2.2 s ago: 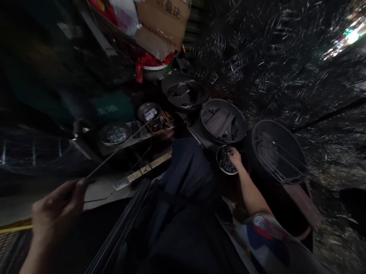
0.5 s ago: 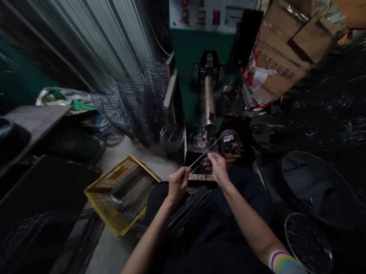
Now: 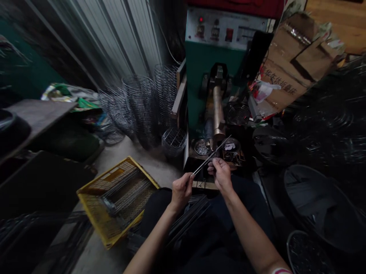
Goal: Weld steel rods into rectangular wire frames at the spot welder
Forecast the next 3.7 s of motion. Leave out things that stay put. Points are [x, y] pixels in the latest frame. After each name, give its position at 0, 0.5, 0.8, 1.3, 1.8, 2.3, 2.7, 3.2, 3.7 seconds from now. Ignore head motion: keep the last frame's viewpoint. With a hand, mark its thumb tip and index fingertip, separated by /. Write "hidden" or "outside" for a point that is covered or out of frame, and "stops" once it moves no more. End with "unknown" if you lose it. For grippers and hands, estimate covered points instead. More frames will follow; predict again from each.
rectangular wire frame: [209, 158] [210, 156] [209, 156] [207, 156] [214, 151] [213, 152] [213, 158] [83, 188] outside
small metal piece: [213, 158] [214, 155] [213, 154] [213, 152] [218, 149] [215, 152] hidden hidden hidden
left hand: [193, 177]/[195, 177] [195, 174]/[197, 176] [194, 174]/[196, 174] [194, 171]/[196, 173] [200, 164]/[202, 167] [200, 164]/[202, 166] [200, 168]/[201, 171] [56, 221]/[69, 215] [89, 231]/[90, 230]
right hand: [213, 159]/[213, 161] [214, 157]/[215, 160] [213, 155]/[214, 159] [214, 154]/[214, 157] [219, 150]/[219, 155] [218, 149]/[218, 154] [221, 164]/[221, 168] [202, 206]/[203, 207] [201, 209]/[203, 209]

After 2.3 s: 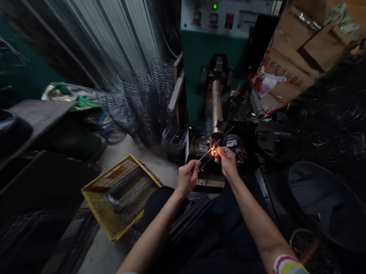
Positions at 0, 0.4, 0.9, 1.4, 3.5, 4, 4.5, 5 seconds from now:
rectangular wire frame: [212, 151] [212, 157] [83, 188] outside hidden hidden hidden hidden
rectangular wire frame: hidden hidden hidden hidden [218, 197] [209, 206] [185, 197] [188, 207]
short straight steel rod: hidden hidden hidden hidden hidden hidden [264, 201] [231, 180]
left hand: [199, 163]/[201, 166] [199, 167]/[200, 171] [57, 221]/[70, 215] [93, 228]/[94, 228] [175, 219]/[174, 208] [168, 252]/[166, 217] [150, 259]/[141, 224] [138, 257]/[136, 220]
right hand: [218, 147]/[218, 152] [221, 163]/[221, 167] [202, 205]/[204, 205] [202, 208]/[204, 208] unknown

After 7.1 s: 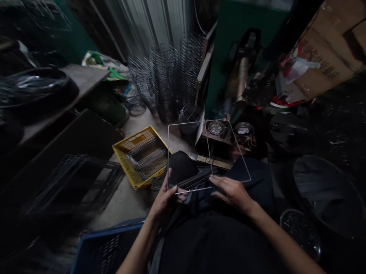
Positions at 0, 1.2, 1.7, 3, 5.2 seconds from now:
rectangular wire frame: [206, 155] [231, 161] [231, 160] [227, 103] hidden
short straight steel rod: [209, 149] [231, 155] [231, 154] [226, 101] hidden
left hand: [178, 186]/[170, 171] [198, 189]/[190, 171] [198, 189]/[189, 171] [203, 123]/[195, 112] unknown
right hand: [214, 194]/[209, 178] [230, 202]/[227, 185] [231, 202]/[228, 184] [234, 126]/[235, 117] [298, 212]/[298, 212]

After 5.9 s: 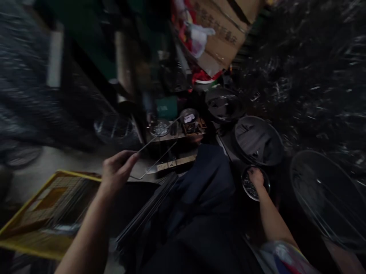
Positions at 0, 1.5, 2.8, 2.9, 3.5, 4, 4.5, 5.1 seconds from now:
rectangular wire frame: [160, 148] [133, 145] [123, 133] [122, 134] [124, 134] [123, 132] [114, 141] [119, 138]
small metal piece: [249, 171] [148, 140] [143, 131] [143, 131] [142, 131] [150, 125] stops
left hand: [140, 156]/[139, 157] [126, 163]/[130, 163] [121, 157]/[126, 160] [121, 157]/[125, 159] [122, 156]/[127, 158] [130, 150]/[135, 152] [134, 152]/[138, 156] [130, 147]/[133, 150]
right hand: [249, 171]/[249, 170] [147, 140]/[155, 144] [142, 132]/[152, 136] [141, 132]/[152, 136] [141, 132]/[152, 135] [147, 126]/[159, 131] [147, 127]/[157, 131] [146, 124]/[156, 128]

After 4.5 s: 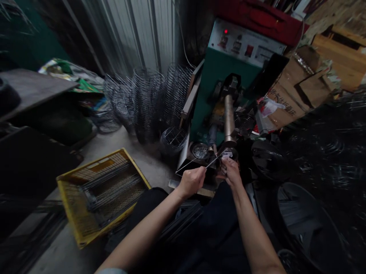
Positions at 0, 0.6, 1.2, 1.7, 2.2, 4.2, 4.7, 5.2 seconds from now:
rectangular wire frame: [207, 161] [212, 161] [211, 175] [73, 192] outside hidden hidden hidden
rectangular wire frame: hidden hidden hidden hidden hidden hidden [185, 200] [163, 192]
left hand: [205, 173]/[204, 177] [204, 168]/[204, 171] [194, 175]/[193, 178] [23, 208]/[41, 208] [84, 227]/[85, 229] unknown
right hand: [222, 158]/[224, 163] [223, 156]/[224, 161] [219, 188]/[220, 192] [205, 210]/[207, 212] [204, 214]/[204, 215] [281, 209]/[283, 211] [301, 218]/[301, 214] unknown

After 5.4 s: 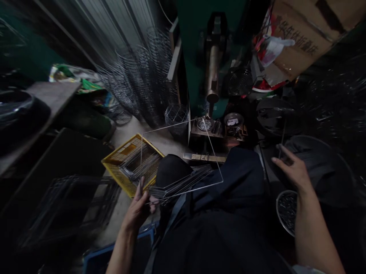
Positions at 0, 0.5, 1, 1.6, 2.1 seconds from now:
rectangular wire frame: [178, 158] [196, 165] [194, 165] [211, 164] [213, 162]
short straight steel rod: [283, 139] [234, 153] [229, 155] [194, 159] [212, 157]
left hand: [151, 194]/[142, 180] [164, 192]/[156, 178] [163, 192]/[157, 177] [179, 189]/[173, 173] [180, 189]/[174, 173]
right hand: [274, 158]/[280, 146] [235, 187]/[232, 164] [229, 191]/[224, 170] [201, 201]/[194, 175] [216, 201]/[211, 175]

